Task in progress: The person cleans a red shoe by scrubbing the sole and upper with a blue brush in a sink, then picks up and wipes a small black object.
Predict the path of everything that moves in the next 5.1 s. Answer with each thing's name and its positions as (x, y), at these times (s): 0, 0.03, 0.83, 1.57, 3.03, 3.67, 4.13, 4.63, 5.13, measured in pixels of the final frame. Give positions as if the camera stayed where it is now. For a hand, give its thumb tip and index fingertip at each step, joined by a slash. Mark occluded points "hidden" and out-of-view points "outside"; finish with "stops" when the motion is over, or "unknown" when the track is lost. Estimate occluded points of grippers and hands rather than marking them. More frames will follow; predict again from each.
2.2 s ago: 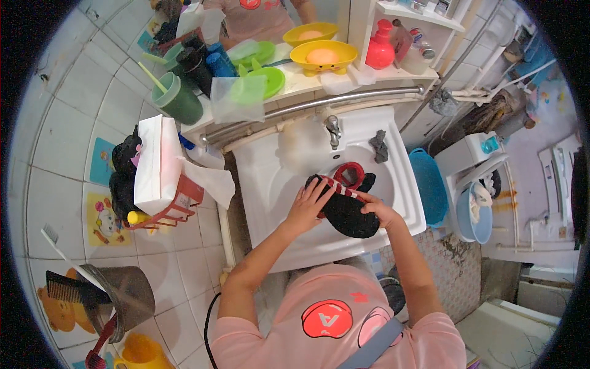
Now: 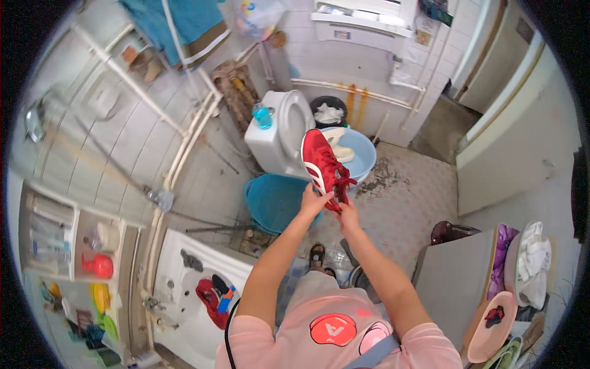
red sneaker with white stripes: (324, 168) (331, 166) (340, 162) (339, 168) stops
red sneaker with white stripes: (211, 301) (211, 301) (211, 301) (211, 301) (211, 301) (216, 301) (204, 304) (200, 309) (194, 316)
left hand: (330, 194)/(319, 185) (336, 191)/(326, 183) (336, 178)/(332, 179) (322, 172)/(320, 177) (172, 317)/(172, 317) (171, 314)/(166, 311) (211, 319)/(209, 320) (193, 317)/(192, 316) (183, 321)/(183, 320)
right hand: (339, 205)/(338, 194) (344, 201)/(344, 191) (360, 175)/(360, 169) (344, 170)/(346, 173) (224, 296)/(223, 290) (223, 294)/(221, 290) (206, 295)/(208, 294) (221, 296)/(221, 291) (243, 305)/(240, 302)

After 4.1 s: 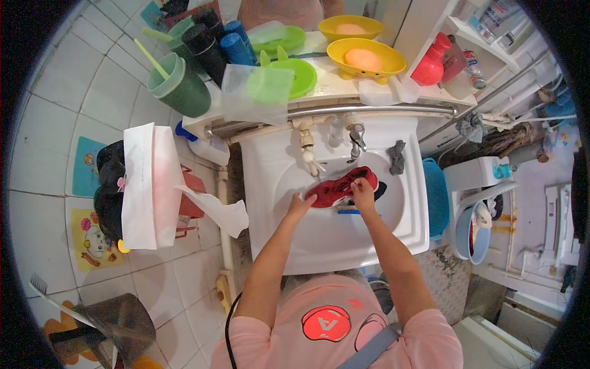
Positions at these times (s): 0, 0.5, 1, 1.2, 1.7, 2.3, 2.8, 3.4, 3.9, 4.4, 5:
red sneaker with white stripes: (339, 188) (332, 187) (324, 187) (321, 187) (345, 199) (342, 198) (342, 199) (337, 191) (323, 193) (329, 193) (334, 195)
blue scrub brush with orange handle: (351, 211) (351, 211) (332, 211) (342, 223) (330, 183) (324, 183) (323, 187) (331, 184) (321, 146) (316, 145) (320, 189)
left hand: (314, 198)/(299, 191) (303, 176)/(299, 174) (300, 172)/(295, 169) (302, 171)/(295, 164) (318, 186)/(313, 175) (318, 193)/(315, 178) (317, 194)/(315, 179) (313, 181)/(306, 165) (313, 195)/(307, 172) stops
right hand: (350, 185)/(351, 185) (359, 201)/(363, 199) (349, 223)/(347, 217) (357, 228)/(356, 226) (334, 197)/(337, 186) (332, 192)/(333, 183) (330, 197)/(333, 186) (335, 196)/(337, 191) (316, 175)/(326, 169) (315, 167)/(320, 166) (322, 203)/(323, 208)

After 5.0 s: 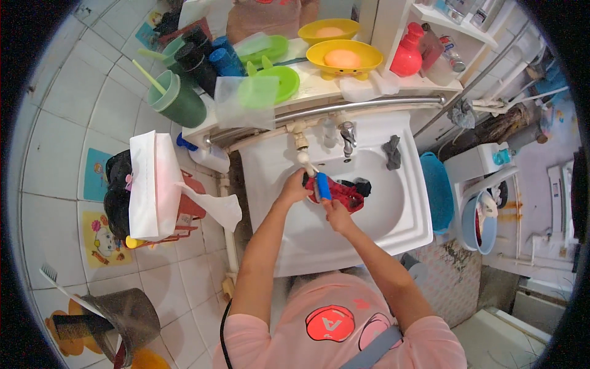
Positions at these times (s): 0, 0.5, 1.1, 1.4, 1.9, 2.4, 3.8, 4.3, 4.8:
blue scrub brush with orange handle: (324, 189) (326, 189) (332, 189) (337, 185) (337, 181) (341, 179) (328, 190) (334, 190) (334, 190)
left hand: (314, 192)/(310, 172) (312, 191)/(309, 170) (312, 192)/(311, 170) (310, 189)/(315, 171) (306, 191)/(312, 175) (307, 190)/(314, 175) (313, 177)/(314, 173) stops
right hand: (326, 202)/(328, 207) (326, 202)/(327, 209) (330, 200)/(333, 209) (332, 197)/(335, 202) (335, 193)/(340, 200) (337, 190)/(342, 196) (331, 202)/(335, 207) stops

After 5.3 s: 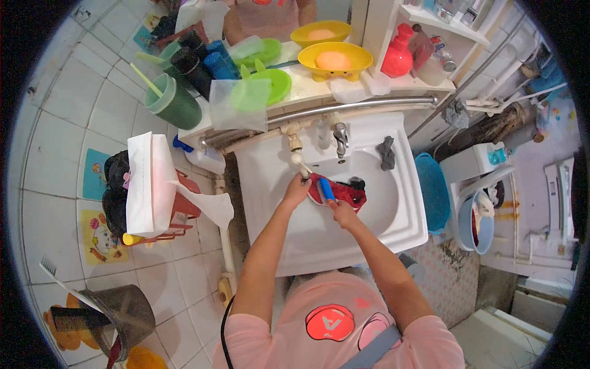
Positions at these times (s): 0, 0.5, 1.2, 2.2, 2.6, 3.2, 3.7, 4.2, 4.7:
red sneaker with white stripes: (337, 192) (344, 191) (339, 192) (325, 186) (324, 186) (322, 189) (325, 190) (318, 193) (319, 194)
blue scrub brush with orange handle: (327, 192) (332, 185) (320, 190) (320, 189) (329, 192) (331, 190) (331, 187) (338, 185) (331, 183)
left hand: (313, 180)/(312, 176) (308, 176)/(308, 172) (308, 176)/(310, 174) (303, 179)/(296, 162) (306, 177)/(296, 167) (304, 183)/(296, 171) (304, 190)/(299, 176) (304, 187)/(304, 174) (303, 185)/(304, 171)

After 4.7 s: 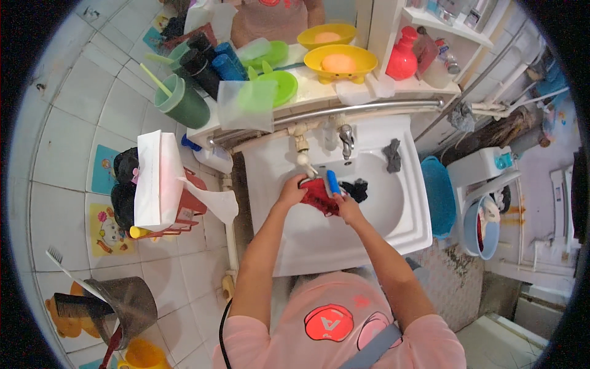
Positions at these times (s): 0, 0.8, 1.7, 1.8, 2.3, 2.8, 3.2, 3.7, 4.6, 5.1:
red sneaker with white stripes: (321, 196) (323, 197) (313, 197) (317, 197) (318, 197) (326, 194) (328, 191) (332, 191) (329, 187) (329, 188)
left hand: (305, 187)/(306, 174) (312, 186)/(310, 180) (306, 187)/(304, 179) (307, 187)/(305, 179) (307, 187)/(305, 180) (309, 178)/(304, 173) (306, 174)/(304, 176) (303, 173)/(301, 176) stops
right hand: (334, 195)/(337, 205) (340, 197)/(341, 203) (331, 197)/(335, 205) (336, 196)/(337, 204) (335, 197)/(337, 205) (329, 201)/(332, 205) stops

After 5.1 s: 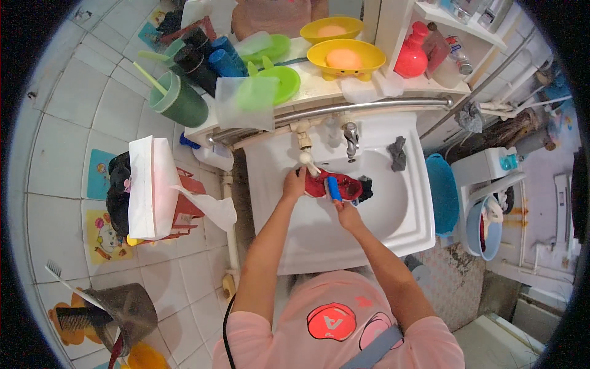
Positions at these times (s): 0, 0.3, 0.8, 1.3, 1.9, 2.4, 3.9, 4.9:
red sneaker with white stripes: (332, 185) (336, 186) (333, 185) (318, 182) (324, 192) (334, 198) (322, 186) (337, 192)
blue scrub brush with orange handle: (334, 191) (348, 194) (340, 194) (354, 195) (367, 200) (384, 175) (324, 191) (331, 185)
left hand: (304, 168)/(303, 170) (309, 171)/(305, 168) (321, 187)/(307, 168) (309, 176)/(303, 175) (302, 183)/(300, 185) (305, 186)/(312, 189) (301, 183)/(293, 173) (317, 179)/(317, 174)
right hand: (334, 202)/(340, 209) (343, 206)/(347, 213) (340, 205)/(346, 210) (357, 206)/(362, 214) (356, 211)/(359, 219) (379, 186)/(375, 188) (328, 202)/(333, 210) (334, 198)/(338, 205)

